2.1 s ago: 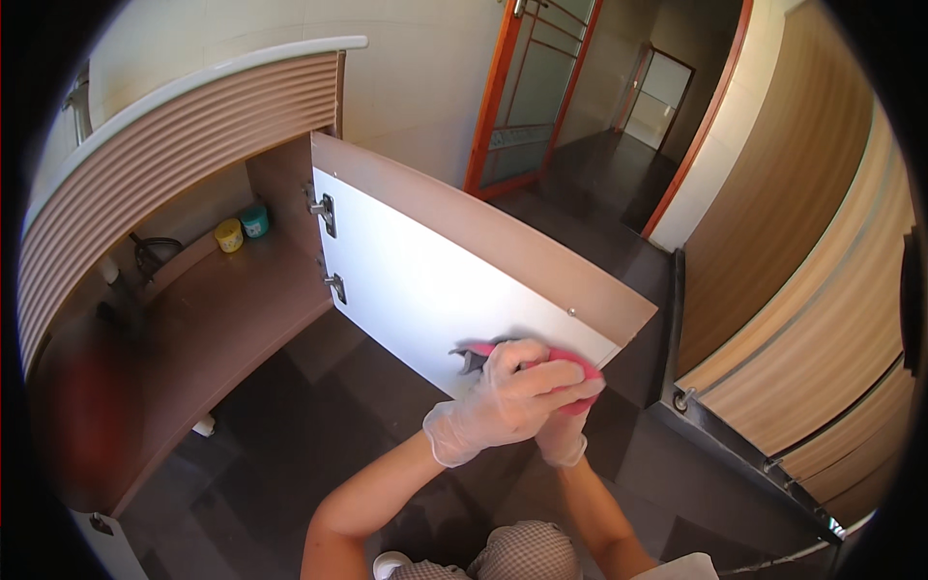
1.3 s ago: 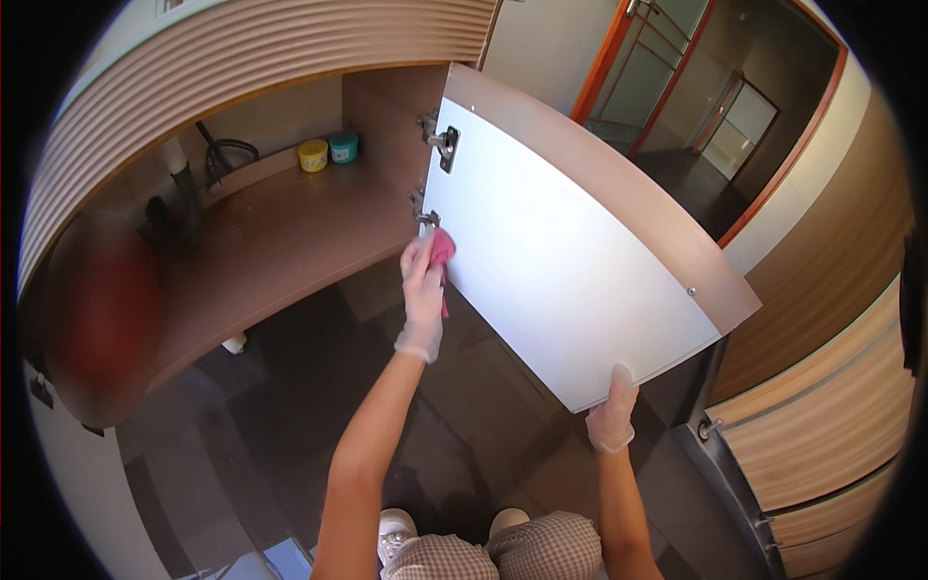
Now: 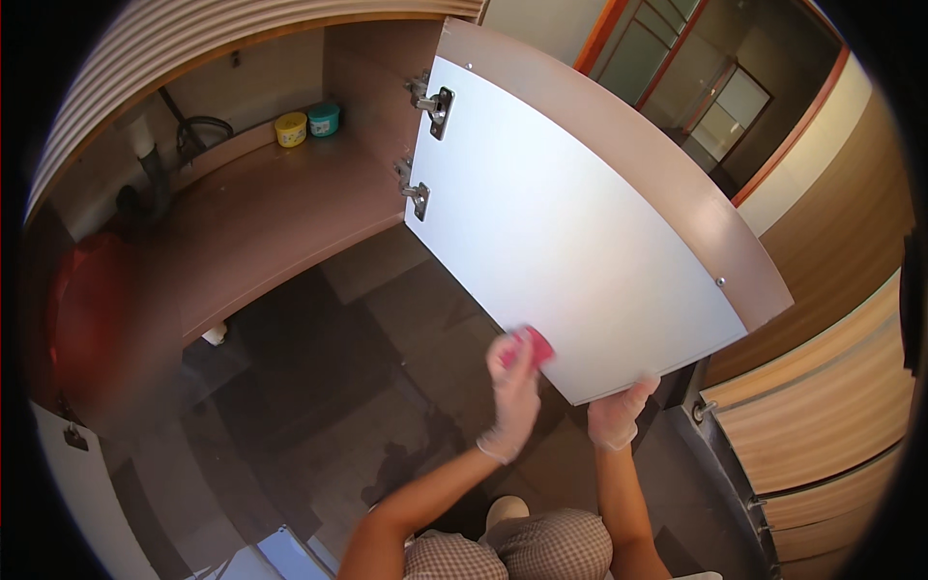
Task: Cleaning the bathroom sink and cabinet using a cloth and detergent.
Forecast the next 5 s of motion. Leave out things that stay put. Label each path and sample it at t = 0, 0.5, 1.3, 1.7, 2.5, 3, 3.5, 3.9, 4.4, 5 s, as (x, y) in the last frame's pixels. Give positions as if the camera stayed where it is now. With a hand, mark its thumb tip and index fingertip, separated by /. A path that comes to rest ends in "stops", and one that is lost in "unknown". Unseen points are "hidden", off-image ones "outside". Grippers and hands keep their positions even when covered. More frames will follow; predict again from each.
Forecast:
pink cleaning cloth: (532, 348) (569, 402) (612, 379) (533, 407) (697, 306) (522, 416) (447, 361) (428, 293) (529, 431) (496, 437)
white cabinet door with rose-gold trim: (577, 225) (553, 225) (560, 232) (554, 234) (478, 199) (497, 263) (563, 249) (570, 247) (576, 330) (479, 318)
left hand: (530, 364)/(525, 332) (555, 411)/(570, 391) (606, 399)/(638, 396) (518, 404)/(546, 396) (670, 320)/(718, 294) (540, 434)/(578, 420) (445, 339)/(442, 307) (414, 255)/(431, 250) (526, 394)/(537, 396) (504, 417)/(513, 418)
right hand: (648, 373)/(620, 336) (630, 371)/(600, 340) (676, 380)/(612, 347) (603, 382)/(589, 349) (639, 377)/(557, 343) (654, 360)/(566, 329) (591, 381)/(596, 341) (598, 365)/(608, 342) (602, 359)/(594, 341) (650, 374)/(626, 353)

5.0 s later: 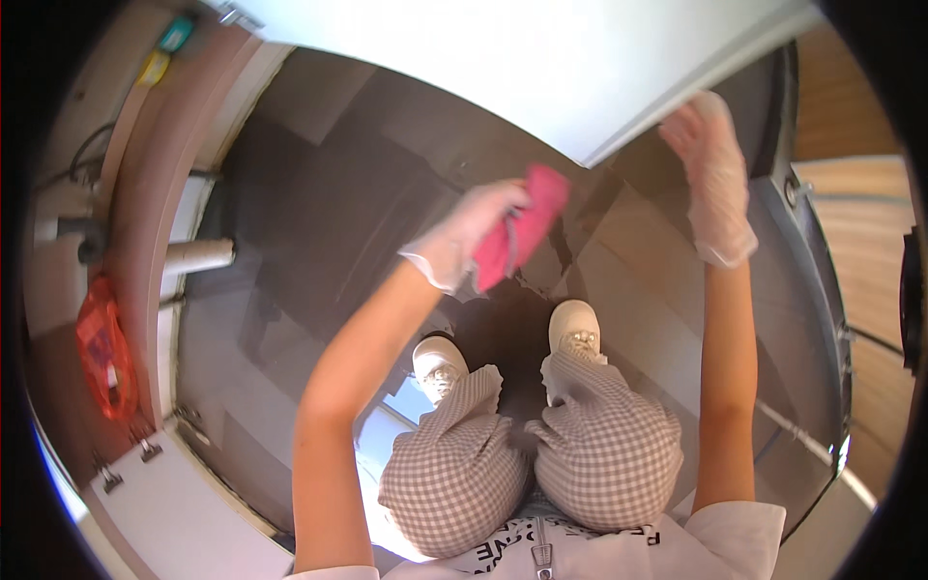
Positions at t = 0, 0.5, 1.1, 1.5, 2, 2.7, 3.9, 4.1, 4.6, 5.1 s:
pink cleaning cloth: (522, 226) (477, 185) (441, 196) (407, 221) (336, 382) (464, 347) (576, 99) (635, 123) (590, 256) (584, 287)
white cabinet door with rose-gold trim: (536, 58) (536, 58) (536, 58) (536, 58) (536, 58) (536, 58) outside outside hidden hidden
left hand: (523, 197)/(541, 195) (490, 159)/(507, 157) (447, 167)/(459, 163) (406, 185)/(407, 180) (314, 353)/(304, 337) (427, 334)/(427, 316) (368, 363)/(362, 340) (430, 366)/(421, 358) (436, 397)/(436, 395) (492, 371)/(474, 361)
right hand: (725, 109)/(680, 80) (611, 229)/(608, 205) (629, 197)/(619, 182) (539, 166)/(519, 161) (435, 234)/(422, 237) (435, 334)/(415, 302) (563, 86)/(562, 15) (655, 84)/(636, 33) (583, 236)/(570, 212) (578, 265)/(565, 241)

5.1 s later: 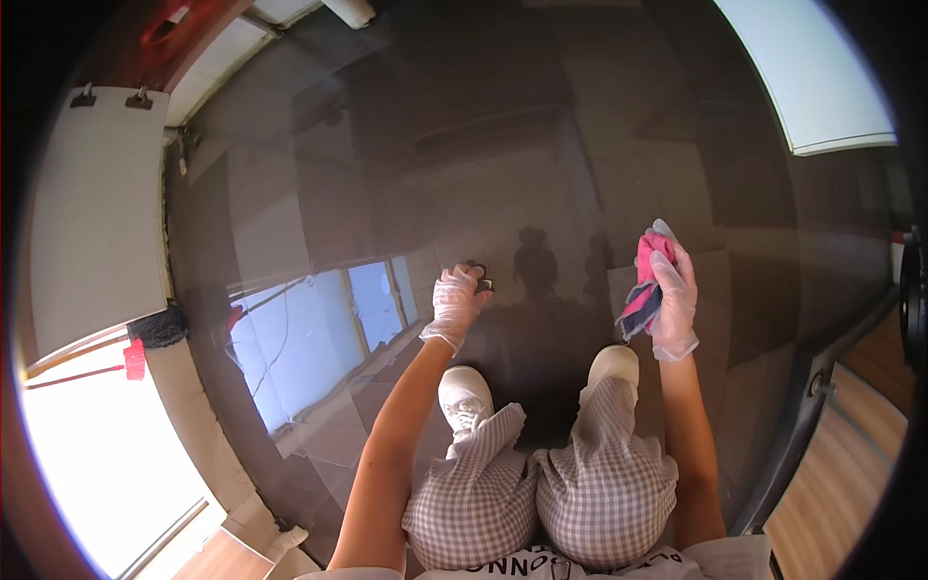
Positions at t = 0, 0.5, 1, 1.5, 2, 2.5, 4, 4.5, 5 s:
pink cleaning cloth: (645, 278) (646, 281) (637, 280) (636, 271) (847, 257) (880, 250) (856, 262) hidden hidden
small metal trim piece: (480, 283) (490, 275) (539, 285) (621, 249) (902, 257) hidden hidden hidden hidden
left hand: (487, 293)/(480, 270) (491, 286)/(483, 274) (485, 287)/(516, 276) (545, 231)/(552, 228) (766, 187)/(751, 187) (823, 182)/(805, 176) unknown
right hand: (659, 255)/(661, 230) (659, 260)/(660, 235) (650, 260)/(651, 235) (654, 249)/(641, 256) (775, 193)/(814, 150) (811, 186)/(846, 156) (876, 196)/(866, 175) unknown

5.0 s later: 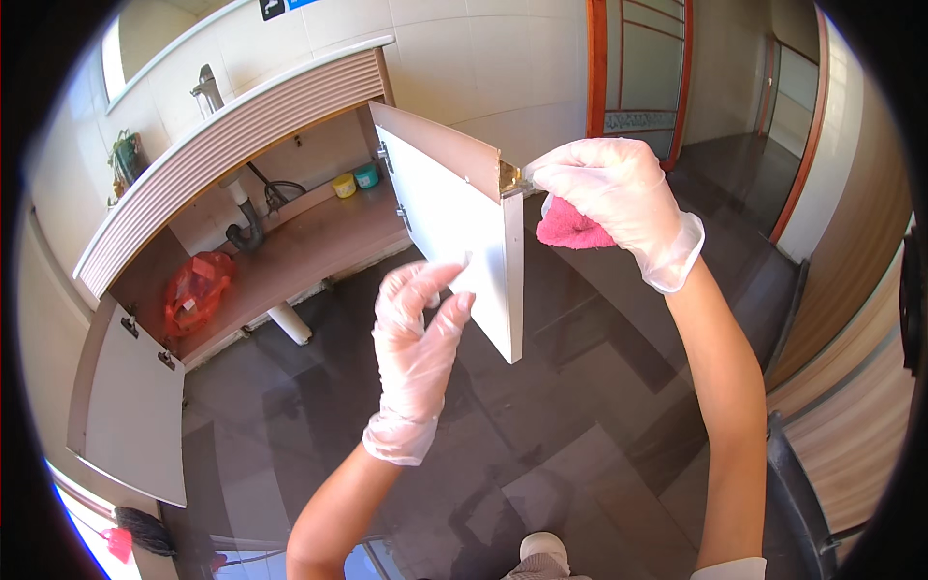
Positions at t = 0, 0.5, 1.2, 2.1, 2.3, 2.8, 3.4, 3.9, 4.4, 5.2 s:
pink cleaning cloth: (571, 225) (569, 211) (566, 204) (542, 257) (535, 260) (541, 261) (509, 315) (514, 379) (439, 394) (409, 400)
white cabinet door with rose-gold trim: (457, 217) (457, 217) (457, 217) (457, 217) (457, 217) (457, 217) (447, 232) (467, 223) (400, 243) (313, 223)
small metal trim piece: (521, 177) (515, 171) (516, 175) (506, 189) (502, 189) (510, 189) hidden hidden hidden hidden
left hand: (473, 302)/(457, 269) (479, 218)/(469, 166) (480, 206)/(506, 192) (476, 195)/(510, 175) (481, 188)/(506, 168) (481, 196)/(492, 183) (386, 371)/(373, 362) (334, 462)/(330, 463) (180, 522)/(180, 528) (223, 494)/(219, 499)
right hand: (550, 176)/(538, 177) (536, 173)/(533, 178) (535, 171)/(528, 177) (522, 198)/(507, 198) (517, 200)/(502, 197) (532, 199)/(517, 199) (513, 231)/(496, 249) (524, 308)/(512, 307) (434, 327)/(431, 331) (412, 348)/(407, 362)

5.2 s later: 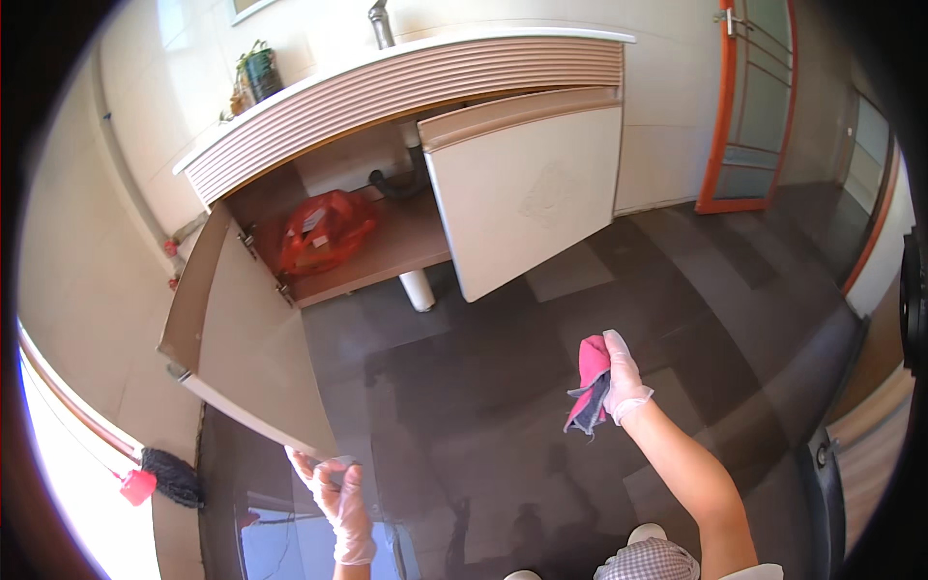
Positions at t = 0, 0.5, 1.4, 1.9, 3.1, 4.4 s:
pink cleaning cloth: (590, 380) (639, 362) (431, 148) (421, 164) (471, 205) (518, 249)
white cabinet door with rose-gold trim: (529, 188) (514, 188) (525, 167) (517, 167) (515, 175) (515, 175)
white cabinet door with rose-gold trim: (246, 341) (323, 238) (334, 231) (331, 237) (334, 226) (334, 226)
left hand: (357, 466)/(346, 471) (466, 315)/(457, 314) (462, 298)/(455, 293) (455, 286)/(449, 273) (443, 387)/(443, 390) (457, 382)/(456, 386)
right hand: (606, 330)/(593, 344) (645, 336)/(643, 324) (441, 157)/(427, 150) (430, 180)/(414, 164) (490, 219)/(468, 215) (524, 254)/(502, 248)

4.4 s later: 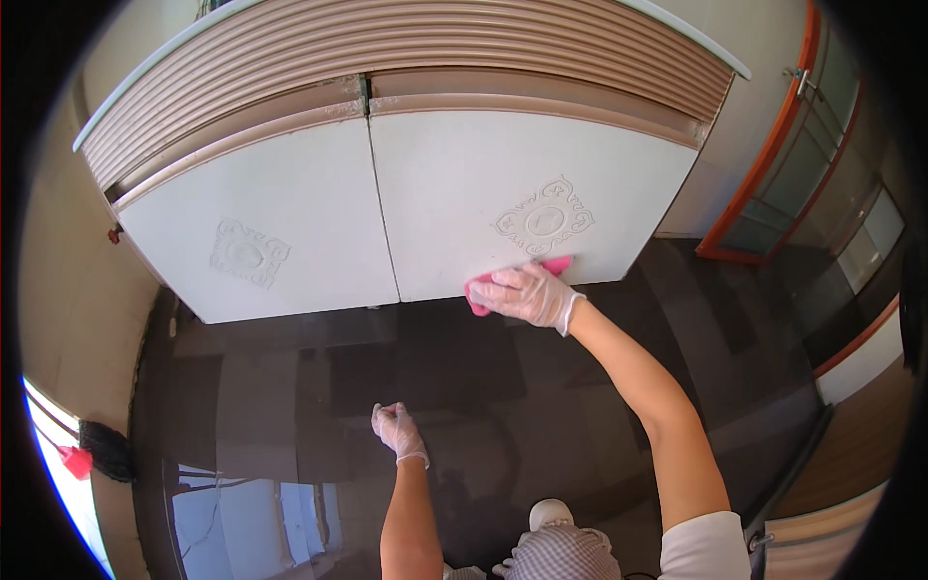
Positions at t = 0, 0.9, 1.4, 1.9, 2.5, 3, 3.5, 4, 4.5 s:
pink cleaning cloth: (500, 286) (616, 156) (617, 220) (595, 151) (345, 136) (290, 224) (261, 295) (229, 288) (306, 271)
left hand: (398, 405)/(397, 411) (386, 404)/(385, 409) (376, 411)/(373, 413) (378, 410)/(377, 415) (390, 409)/(392, 413) (377, 409)/(378, 415) (371, 408)/(371, 413) (380, 399)/(380, 404) (396, 392)/(394, 398)
right hand: (505, 293)/(480, 283) (614, 170)/(612, 150) (607, 237)/(615, 218) (585, 170)/(583, 150) (367, 158)/(337, 135) (312, 233)/(282, 221) (259, 307)/(236, 305) (216, 312)/(212, 305) (311, 295)/(286, 293)

